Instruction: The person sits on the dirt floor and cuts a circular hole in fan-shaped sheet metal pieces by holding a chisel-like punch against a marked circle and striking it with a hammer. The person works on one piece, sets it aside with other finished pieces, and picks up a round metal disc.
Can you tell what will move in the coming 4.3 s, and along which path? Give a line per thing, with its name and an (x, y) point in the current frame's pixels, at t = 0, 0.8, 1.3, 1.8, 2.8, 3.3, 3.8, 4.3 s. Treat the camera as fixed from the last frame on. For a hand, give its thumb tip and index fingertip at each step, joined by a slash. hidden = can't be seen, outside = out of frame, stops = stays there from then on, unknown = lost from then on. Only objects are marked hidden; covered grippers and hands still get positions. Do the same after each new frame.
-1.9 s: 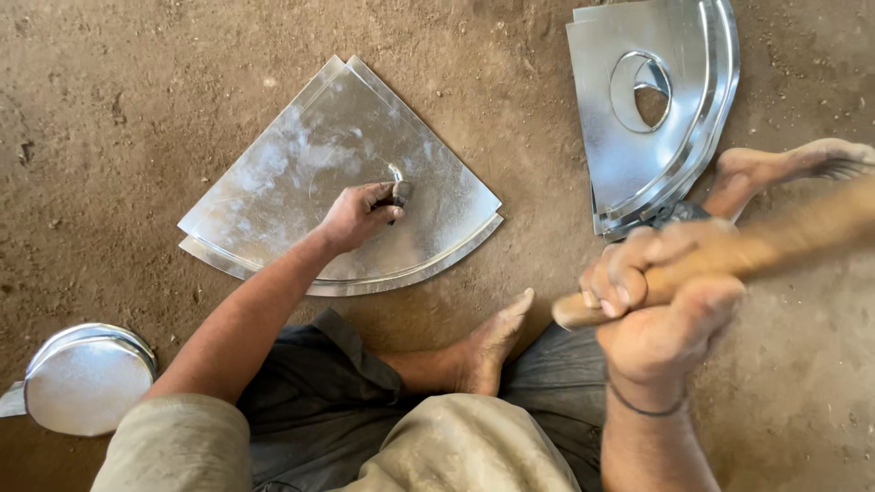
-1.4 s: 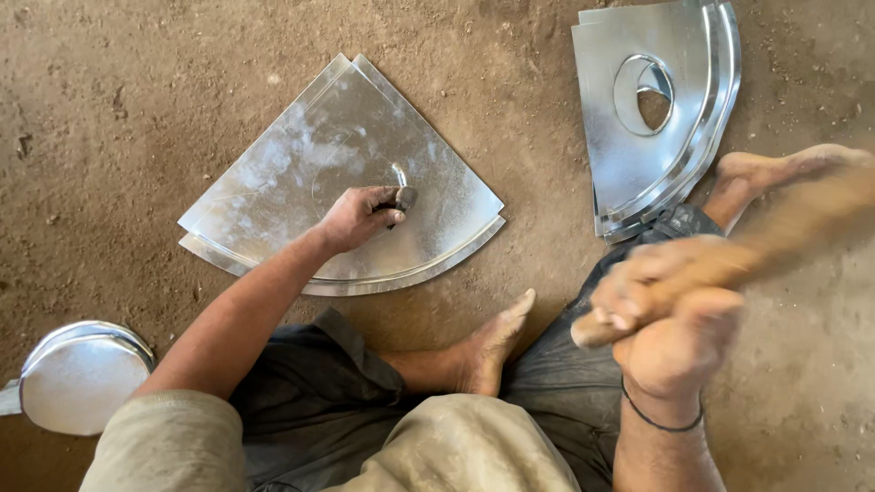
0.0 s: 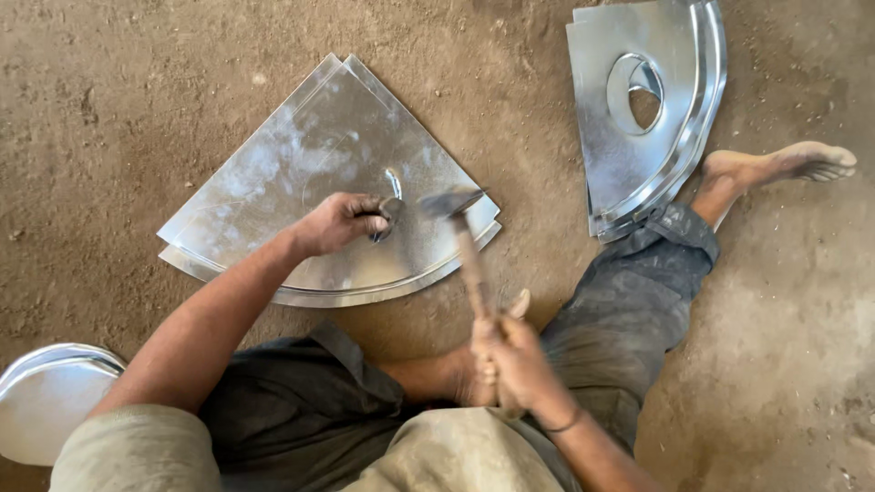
wooden-handled hammer: (472, 271) (763, 355) (471, 341) (464, 333) (531, 397) stops
short steel chisel: (386, 215) (390, 230) (271, 145) (194, 176) (188, 291) (193, 298) (324, 367) (348, 437)
fan-shaped metal sheet with a partly cut circle: (335, 189) (335, 189) (335, 189) (346, 190) (346, 199) (346, 203) (379, 212) (361, 109)
left hand: (387, 228)/(393, 216) (386, 246)/(394, 232) (309, 165)/(295, 149) (226, 181)/(191, 174) (212, 252)/(208, 253) (235, 265)/(195, 253) (363, 345)/(343, 326) (371, 408)/(349, 400)
right hand: (483, 321)/(481, 337) (696, 373)/(635, 345) (482, 380)/(487, 391) (464, 356)/(465, 364) unknown

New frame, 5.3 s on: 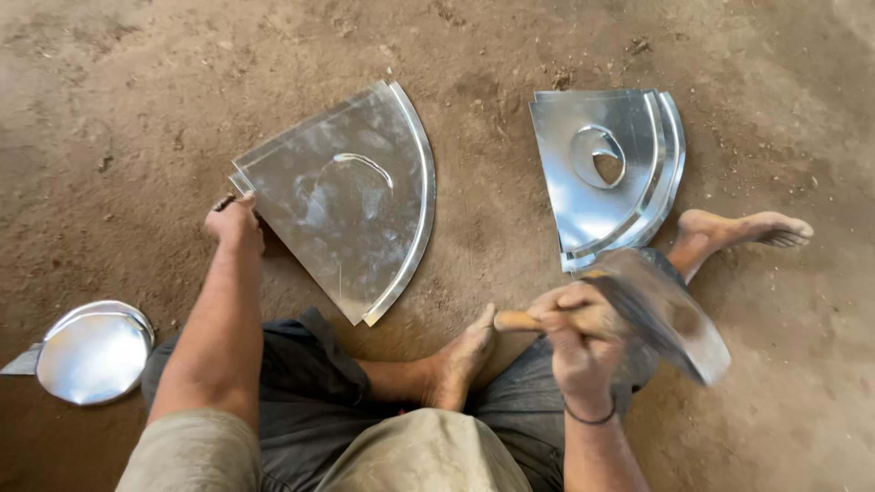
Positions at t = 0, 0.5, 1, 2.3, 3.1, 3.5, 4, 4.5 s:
wooden-handled hammer: (615, 318) (507, 299) (516, 364) (430, 282) (402, 208) (545, 109) (527, 120) (511, 150)
short steel chisel: (226, 204) (185, 250) (257, 228) (349, 181) (355, 190) (362, 191) (366, 196) (368, 198)
fan-shaped metal sheet with a partly cut circle: (349, 198) (329, 210) stops
left hand: (254, 184)/(240, 192) (207, 213)/(200, 225) (232, 198)/(256, 206) (362, 180)/(359, 172) (366, 196)/(360, 191) (369, 202)/(366, 191) (372, 206)/(370, 195) (376, 211)/(374, 197)
right hand: (551, 317)/(559, 317) (460, 289)/(461, 299) (474, 343)/(477, 362) (425, 312)/(424, 311) (408, 213)/(414, 229) (456, 169)/(446, 195) (447, 187)/(435, 205) (443, 218)/(440, 218)

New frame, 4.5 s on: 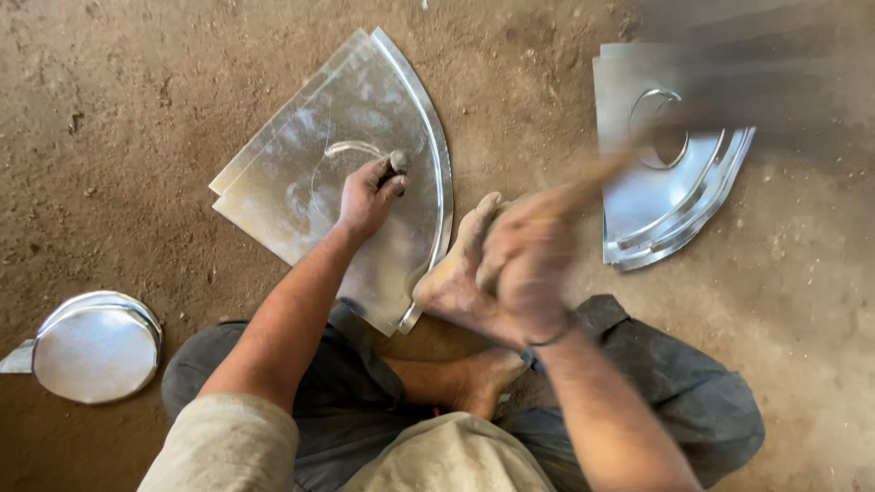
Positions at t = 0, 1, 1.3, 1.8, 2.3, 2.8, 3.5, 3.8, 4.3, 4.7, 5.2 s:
wooden-handled hammer: (622, 161) (658, 205) (540, 184) (528, 200) (537, 208) (532, 215) (704, 286) (573, 238) (559, 251) (469, 284) (447, 296)
short steel chisel: (395, 167) (401, 178) (397, 180) (399, 185) (399, 192) (399, 199) (403, 206) (397, 210) (395, 214) (393, 207) (382, 209)
left hand: (404, 183)/(401, 165) (405, 196)/(403, 182) (404, 191)/(405, 180) (403, 198)/(405, 189) (401, 203)/(402, 197) (401, 210)/(401, 201) (396, 224)/(403, 207) (395, 219)/(399, 207) (394, 224)/(402, 209) (393, 218)/(402, 213) (382, 205)/(394, 202)
right hand: (516, 237)/(506, 229) (527, 239)/(513, 250) (548, 254)/(523, 256) (535, 265)/(514, 269) (547, 276)/(519, 277) (533, 286)/(514, 299) (565, 297)/(538, 288) (576, 298)/(541, 308) (559, 324)/(533, 321) (459, 320)/(463, 324) (435, 346)/(447, 355)

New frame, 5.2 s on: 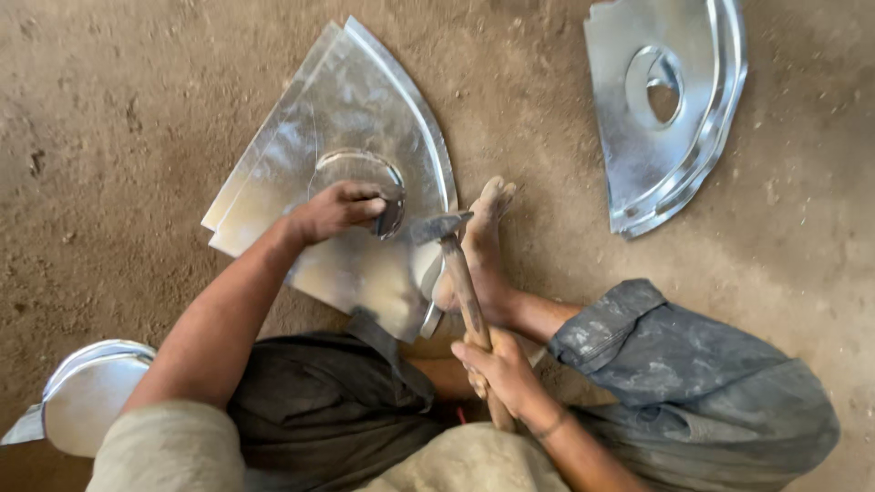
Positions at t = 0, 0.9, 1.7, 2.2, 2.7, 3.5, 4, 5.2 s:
wooden-handled hammer: (463, 290) (597, 249) (577, 240) (582, 245) (666, 309) (507, 238) (461, 194) (524, 145)
short steel chisel: (383, 208) (177, 194) (298, 302) (401, 308) (345, 218) (369, 151) (379, 160) (386, 167)
fan-shaped metal sheet with a partly cut circle: (342, 183) (349, 182) (317, 172) (350, 193) stops
left hand: (383, 204)/(395, 198) (206, 172)/(184, 168) (328, 271)/(306, 269) (412, 290)/(413, 293) (335, 228)/(349, 208) (388, 154)/(379, 141) (392, 166)/(383, 154) (396, 170)/(391, 162)
right hand: (459, 342)/(472, 349) (566, 233)/(564, 240) (550, 230)/(549, 236) (550, 237)/(550, 242) (621, 320)/(618, 308) (495, 253)/(491, 240) (473, 196)/(465, 189) (542, 198)/(532, 211)

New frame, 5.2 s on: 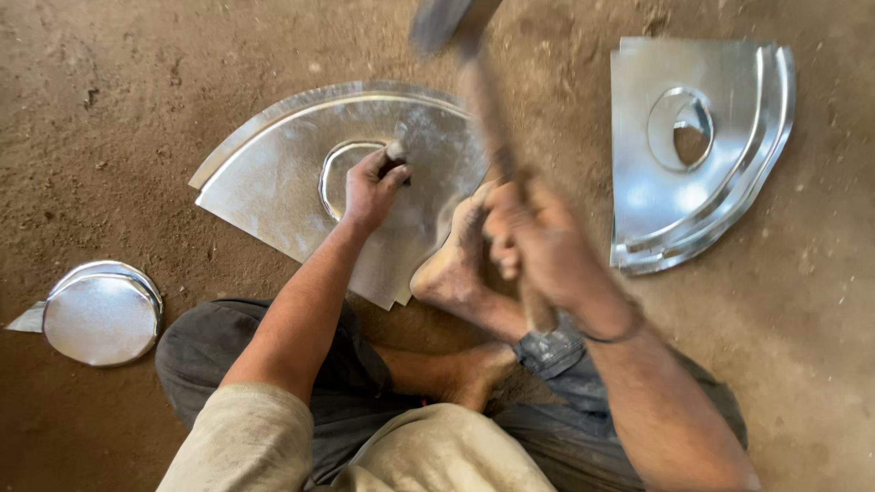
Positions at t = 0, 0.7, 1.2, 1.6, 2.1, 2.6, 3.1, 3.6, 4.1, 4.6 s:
wooden-handled hammer: (498, 144) (632, 168) (609, 209) (708, 211) (685, 231) (706, 298) (715, 320) (717, 322) (716, 346) (719, 362)
short steel chisel: (395, 159) (404, 166) (406, 172) (409, 174) (409, 180) (413, 186) (415, 192) (413, 198) (413, 203) (412, 209)
left hand: (404, 163)/(401, 155) (411, 183)/(408, 171) (413, 191)/(411, 178) (412, 194)/(415, 179) (415, 202)/(415, 186) (416, 206)/(415, 191) (414, 212)/(415, 197) (411, 218)/(419, 196) (409, 221)/(410, 210) (404, 226)/(413, 210)
right hand: (506, 197)/(500, 211) (521, 236)/(514, 231) (510, 257)/(499, 256) (591, 276)/(558, 259) (556, 289)/(530, 257) (595, 310)/(561, 284) (598, 325)/(558, 297) (596, 327)/(566, 308) (608, 345)/(573, 315) (615, 363)/(572, 340)

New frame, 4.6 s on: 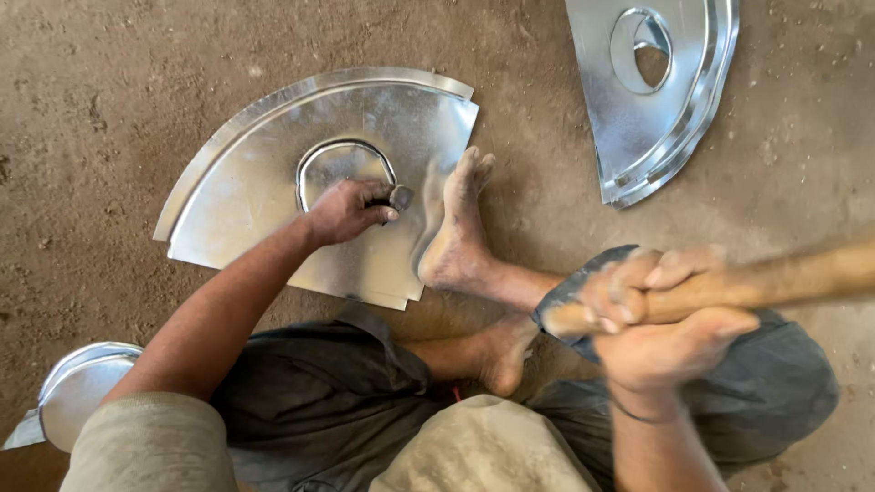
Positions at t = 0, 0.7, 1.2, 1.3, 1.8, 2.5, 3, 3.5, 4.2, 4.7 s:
wooden-handled hammer: (766, 284) (454, 270) (527, 354) (517, 348) (496, 364) (516, 360) (535, 346) (515, 343) (525, 241) (806, 57)
short steel chisel: (395, 200) (391, 197) (215, 125) (212, 138) (157, 154) (259, 258) (294, 253) (266, 245) (374, 120) (380, 119)
fan-shaped metal sheet with a partly cut circle: (332, 179) (332, 179) (333, 186) (333, 185) (351, 195) (344, 159) (356, 153) (348, 162) stops
left hand: (392, 219)/(396, 200) (390, 216)/(397, 205) (220, 109)/(210, 119) (208, 116)/(196, 129) (209, 143)/(194, 148) (283, 237)/(275, 239) (323, 239)/(316, 241) (281, 227)/(277, 222) (390, 114)/(387, 106) (395, 130)/(386, 123)
right hand: (664, 309)/(609, 295) (454, 318)/(465, 326) (471, 349)/(487, 350) (459, 338)/(472, 340) (452, 363)/(466, 352) (471, 364)/(481, 355) (492, 348)/(501, 347) (463, 341)/(469, 336) (520, 276)/(512, 258) (744, 103)/(683, 77)

